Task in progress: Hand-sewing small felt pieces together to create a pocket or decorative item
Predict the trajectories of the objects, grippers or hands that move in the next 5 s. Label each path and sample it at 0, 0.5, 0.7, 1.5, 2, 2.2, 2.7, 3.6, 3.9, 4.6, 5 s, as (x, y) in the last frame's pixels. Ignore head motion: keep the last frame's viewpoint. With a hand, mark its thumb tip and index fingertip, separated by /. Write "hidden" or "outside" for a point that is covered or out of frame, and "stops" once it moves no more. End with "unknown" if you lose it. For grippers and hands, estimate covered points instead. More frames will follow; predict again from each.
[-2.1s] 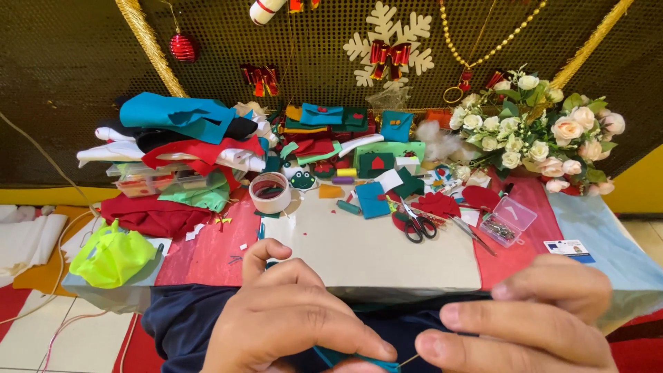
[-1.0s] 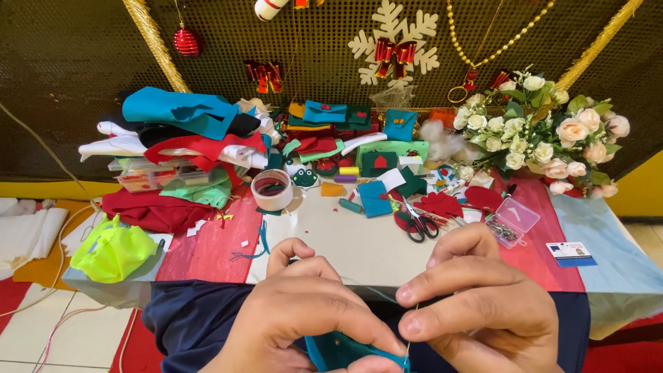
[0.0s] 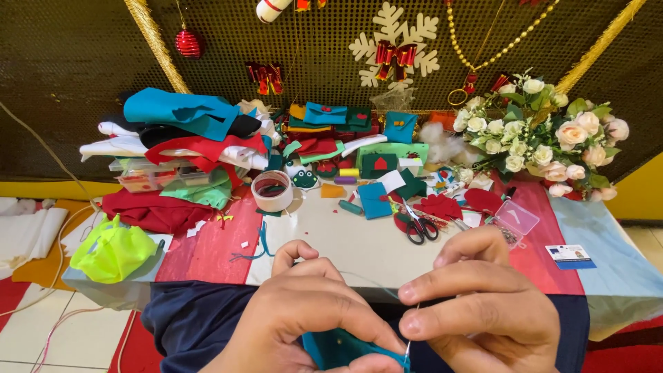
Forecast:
teal felt piece with pins: (342, 348) (341, 343) (341, 341) (339, 345) (338, 343) (336, 341) (336, 339) (340, 327) stops
sewing needle with thread: (410, 341) (406, 334) (409, 328) (403, 332) (399, 334) (397, 337) (401, 327) (398, 313) (396, 309) (399, 302) (401, 301)
left hand: (390, 371)/(382, 356) (386, 361)/(376, 348) (384, 359)/(377, 346) (380, 361)/(373, 351) (380, 360)/(369, 347) (379, 354)/(371, 345) (380, 351)/(371, 343) (376, 336)/(370, 325) stops
right hand: (418, 327)/(409, 331) (413, 321)/(410, 322) (413, 312)/(411, 314) (408, 318)/(407, 318) (403, 322)/(401, 321) (404, 327)/(401, 325) (407, 315)/(405, 312) (398, 309)/(402, 307) (399, 302)/(401, 298) (404, 293)/(406, 289) (407, 290)/(408, 290)

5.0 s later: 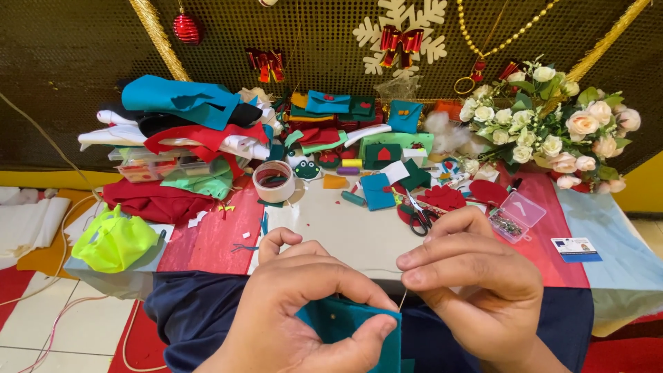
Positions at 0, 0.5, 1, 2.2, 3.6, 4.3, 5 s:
teal felt piece with pins: (342, 320) (344, 323) (339, 323) (256, 295) (137, 262) (196, 261) (346, 307)
sewing needle with thread: (404, 296) (402, 310) (392, 322) hidden hidden hidden hidden
left hand: (379, 332)/(376, 321) (383, 335)/(378, 325) (376, 329)/(372, 318) (227, 213)/(232, 194) (1, 174)/(6, 161) (141, 215)/(123, 194) (369, 295)/(368, 291)
right hand: (410, 285)/(412, 285) (406, 295)/(407, 297) (394, 303)/(393, 278) (449, 265)/(454, 291) (543, 233)/(528, 241) (528, 229)/(541, 219) (399, 294)/(392, 276)

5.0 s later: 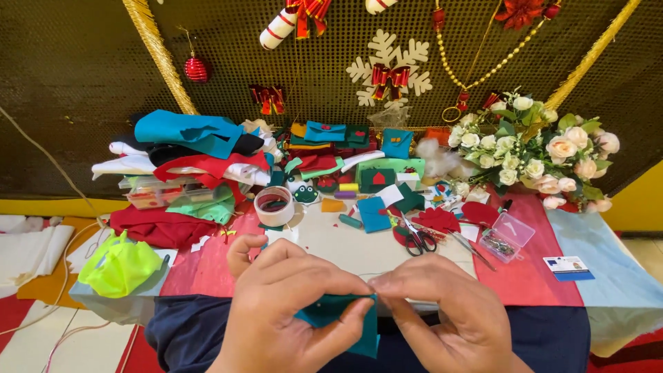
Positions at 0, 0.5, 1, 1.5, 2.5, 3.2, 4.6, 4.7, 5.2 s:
teal felt piece with pins: (342, 316) (327, 302) (348, 255) (364, 313) (348, 290) (380, 338) (376, 340) stops
left hand: (363, 305)/(361, 301) (274, 260)/(284, 273) (330, 281)/(292, 192) (374, 302)/(366, 293) (362, 303)/(363, 292) (403, 347)/(393, 335) (398, 343)/(384, 337) stops
right hand: (391, 306)/(383, 287) (416, 267)/(407, 261) (379, 289)/(375, 277) (422, 329)/(419, 330) (571, 265)/(569, 249) (435, 318)/(433, 318) (423, 341)/(426, 327) (424, 338)/(425, 327) (425, 338)/(434, 320)

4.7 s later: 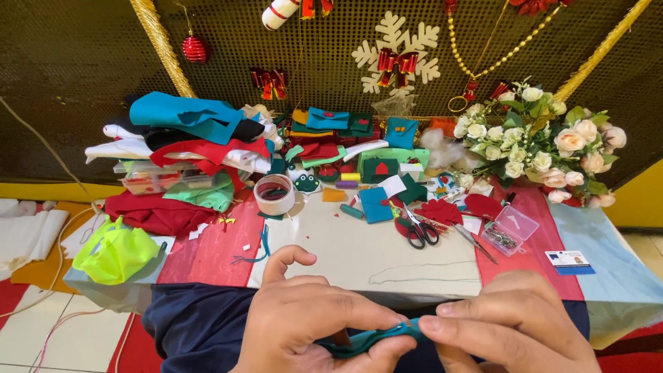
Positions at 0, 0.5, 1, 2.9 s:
teal felt piece with pins: (378, 336) (375, 334) (385, 330) (353, 316)
left hand: (401, 340)/(387, 335) (401, 343)/(390, 336) (398, 336)/(390, 327) (361, 314)/(353, 315)
right hand: (427, 334)/(429, 324) (428, 334)/(439, 317) (426, 325)/(434, 298) (532, 282)/(538, 249)

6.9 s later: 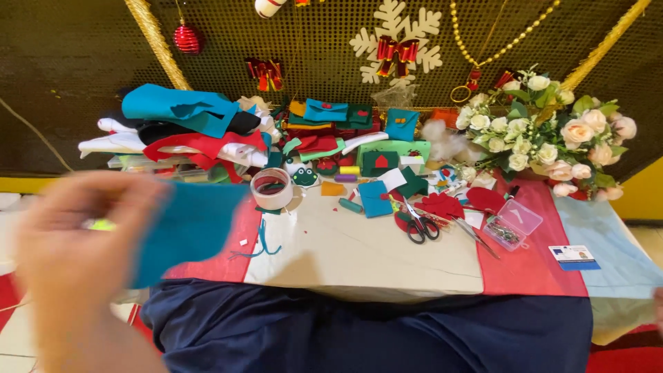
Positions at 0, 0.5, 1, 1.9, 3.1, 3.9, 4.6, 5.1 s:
teal felt piece with pins: (186, 228) (368, 320) (369, 316) (376, 307) (379, 355) (388, 358) (405, 344) (410, 341)
sewing needle with thread: hidden hidden (583, 227) hidden (442, 332) (426, 322) (421, 302) (421, 315)
left hand: (156, 189)/(137, 184) (367, 292)/(363, 283) (372, 287)/(366, 274) (413, 320)/(377, 250) (404, 364)/(399, 351) (405, 369)/(398, 350) (401, 344)/(389, 335) (402, 339)/(391, 333)
right hand: (643, 285)/(636, 292) outside (608, 254)/(577, 214) (423, 343)/(426, 335) (452, 334)/(452, 319) (432, 322)/(426, 313) (422, 305)/(418, 298) (429, 315)/(421, 304)

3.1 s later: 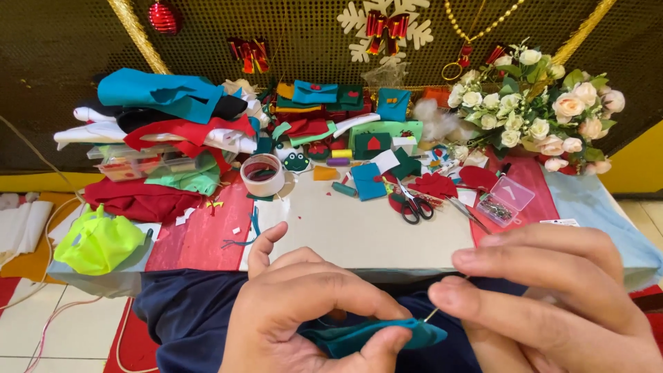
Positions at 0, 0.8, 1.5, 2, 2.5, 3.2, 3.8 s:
teal felt piece with pins: (373, 336) (382, 338) (399, 324) stops
sewing needle with thread: (435, 311) (419, 302) (414, 283) (414, 295) (414, 286) (414, 274) (408, 291)
left hand: (398, 343)/(392, 331) (399, 349)/(392, 330) (395, 325)/(382, 316) (395, 319)/(385, 315) (396, 318)/(387, 311) (399, 308)/(393, 301) (393, 294)/(384, 293)
right hand: (445, 313)/(444, 298) (425, 302)/(419, 292) (415, 285)/(410, 279) (422, 295)/(414, 284) (416, 285)/(418, 279) (412, 273)/(416, 256) (430, 266)/(425, 237)

